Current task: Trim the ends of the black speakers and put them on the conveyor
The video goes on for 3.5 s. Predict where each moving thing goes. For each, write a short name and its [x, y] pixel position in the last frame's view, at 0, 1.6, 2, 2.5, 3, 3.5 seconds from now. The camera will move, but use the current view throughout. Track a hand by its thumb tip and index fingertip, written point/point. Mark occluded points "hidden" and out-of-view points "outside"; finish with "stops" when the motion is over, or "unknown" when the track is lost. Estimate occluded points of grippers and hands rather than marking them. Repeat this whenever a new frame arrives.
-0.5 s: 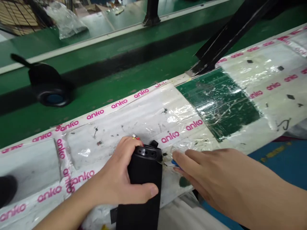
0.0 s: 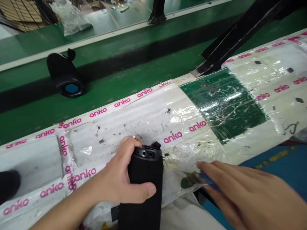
black cylindrical speaker: [142, 188] [150, 199] [162, 189] [145, 193] [145, 190] [144, 190]
blue utility knife: [207, 179] hidden [192, 177] [173, 175] [166, 168] [165, 162]
left hand: [152, 185]/[143, 154] [148, 184]/[147, 146] [159, 182]/[146, 140] [151, 186]/[143, 150] [147, 187]/[145, 155] [149, 188]/[143, 158]

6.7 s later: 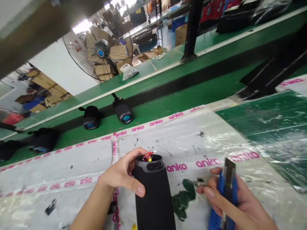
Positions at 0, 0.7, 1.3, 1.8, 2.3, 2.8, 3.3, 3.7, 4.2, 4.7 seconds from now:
black cylindrical speaker: [153, 195] [173, 207] [172, 206] [161, 208] [145, 199] [154, 204] [152, 201] [152, 203] [156, 206] [157, 211]
blue utility knife: [224, 198] [191, 188] [192, 189] [191, 182] [203, 204] [195, 204] [189, 199] [187, 198] [187, 193] [192, 197]
left hand: [148, 199]/[149, 162] [174, 194]/[175, 170] [174, 195]/[171, 175] [166, 192]/[169, 172] [164, 192]/[150, 164] [170, 194]/[174, 170] [168, 190]/[172, 169] [166, 193]/[172, 172] [170, 189]/[174, 176] [169, 194]/[175, 176]
right hand: [204, 177]/[209, 170] [222, 209]/[188, 178] [225, 215]/[189, 179] [200, 186]/[190, 180] [207, 206]/[192, 191] [208, 207]/[187, 187] [200, 202]/[183, 183] [209, 210]/[185, 184] [212, 218]/[187, 191] [208, 205]/[193, 195]

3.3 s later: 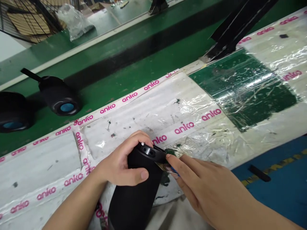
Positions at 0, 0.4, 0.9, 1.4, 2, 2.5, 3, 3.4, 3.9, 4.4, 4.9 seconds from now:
black cylindrical speaker: [137, 188] [137, 188] [142, 192] [141, 199] [142, 194] [140, 199] [164, 188] [171, 185] [179, 187] [148, 196] [144, 197]
blue utility knife: [173, 171] [170, 170] [169, 164] [176, 169] [172, 166] [274, 166] [195, 172] [206, 176] [207, 168] [187, 180] [192, 174]
left hand: [153, 177]/[154, 148] [151, 178]/[155, 152] [155, 172]/[157, 156] [154, 177]/[158, 156] [158, 173]/[165, 156] [155, 170]/[154, 156] [154, 174]/[146, 135] [154, 178]/[151, 145] [179, 188]/[159, 149] [166, 189]/[154, 153] [156, 195]/[155, 156]
right hand: [182, 169]/[165, 158] [189, 173]/[167, 158] [191, 177]/[169, 162] [191, 171]/[177, 167] [194, 178]/[172, 165] [220, 182]/[214, 157] [169, 181]/[178, 164] [189, 168]/[188, 153] [197, 162]/[190, 149] [167, 182]/[168, 163] [178, 174]/[170, 156]

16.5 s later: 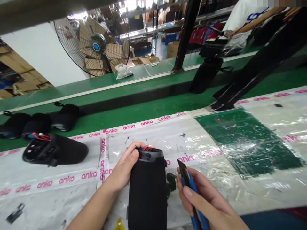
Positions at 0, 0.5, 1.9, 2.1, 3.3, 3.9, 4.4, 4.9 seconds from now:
black cylindrical speaker: [148, 190] [149, 196] [150, 192] [151, 195] [147, 199] [148, 197] [146, 195] [147, 194]
blue utility knife: [192, 197] [182, 189] [175, 183] [174, 183] [200, 161] [200, 161] [189, 154] [166, 173]
left hand: [138, 148]/[147, 150] [156, 163]/[162, 156] [167, 191]/[169, 163] [165, 190]/[168, 165] [160, 188]/[158, 157] [149, 193]/[152, 152] [149, 189]/[150, 158] [159, 193]/[156, 165]
right hand: [185, 180]/[178, 171] [176, 178]/[169, 170] [194, 198]/[174, 175] [195, 203]/[177, 183] unknown

